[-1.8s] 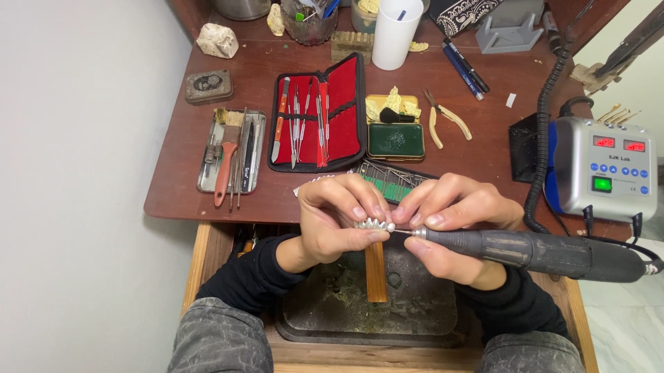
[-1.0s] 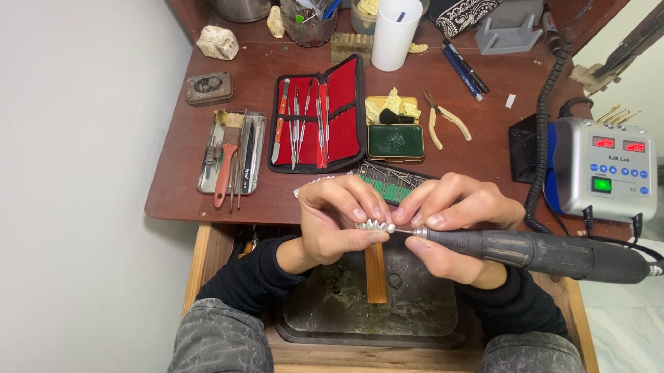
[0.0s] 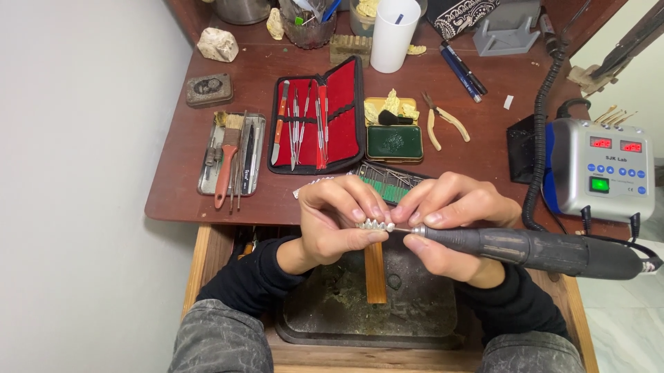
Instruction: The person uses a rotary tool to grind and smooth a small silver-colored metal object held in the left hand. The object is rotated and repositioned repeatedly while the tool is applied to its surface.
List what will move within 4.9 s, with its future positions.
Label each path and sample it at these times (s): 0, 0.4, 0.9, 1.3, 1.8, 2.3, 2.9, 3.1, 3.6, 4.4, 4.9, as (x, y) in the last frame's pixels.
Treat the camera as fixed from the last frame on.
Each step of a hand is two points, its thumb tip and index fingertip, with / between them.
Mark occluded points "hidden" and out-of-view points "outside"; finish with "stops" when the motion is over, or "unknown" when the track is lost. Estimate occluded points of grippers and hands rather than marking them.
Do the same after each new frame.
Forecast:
left hand: (379, 238)/(356, 219) (378, 237)/(355, 220) (379, 236)/(356, 220) (380, 237)/(357, 221) (380, 237)/(357, 221) (379, 236)/(355, 220) (379, 235)/(354, 217) (379, 235)/(354, 217) (382, 237)/(355, 221) (389, 241)/(361, 232) (389, 241)/(361, 232)

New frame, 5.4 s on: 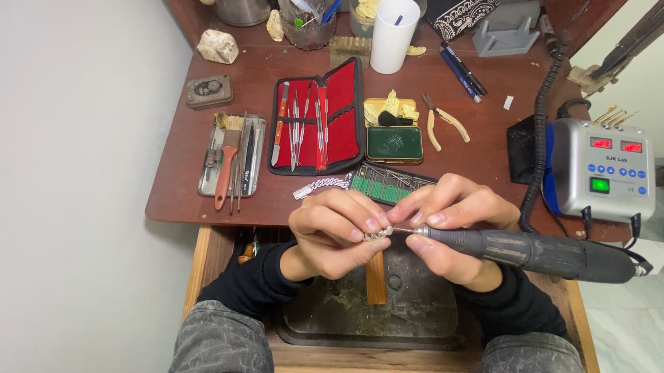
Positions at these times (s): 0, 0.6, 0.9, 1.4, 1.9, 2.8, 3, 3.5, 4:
left hand: (384, 243)/(357, 235) (387, 245)/(359, 238) (388, 246)/(358, 239) (387, 244)/(359, 237) (387, 246)/(359, 239) (382, 244)/(354, 233) (376, 237)/(353, 220) (372, 233)/(353, 210) (374, 235)/(353, 216)

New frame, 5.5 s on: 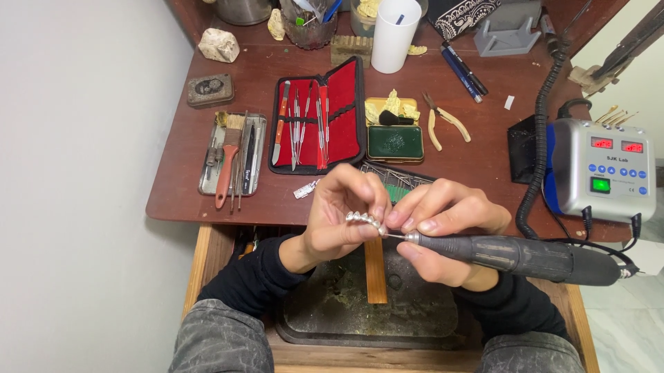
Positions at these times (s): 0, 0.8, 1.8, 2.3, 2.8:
black rotary tool handpiece: (513, 255) (512, 248) stops
left hand: (374, 233)/(365, 200) (374, 231)/(376, 213) (373, 234)/(374, 216) stops

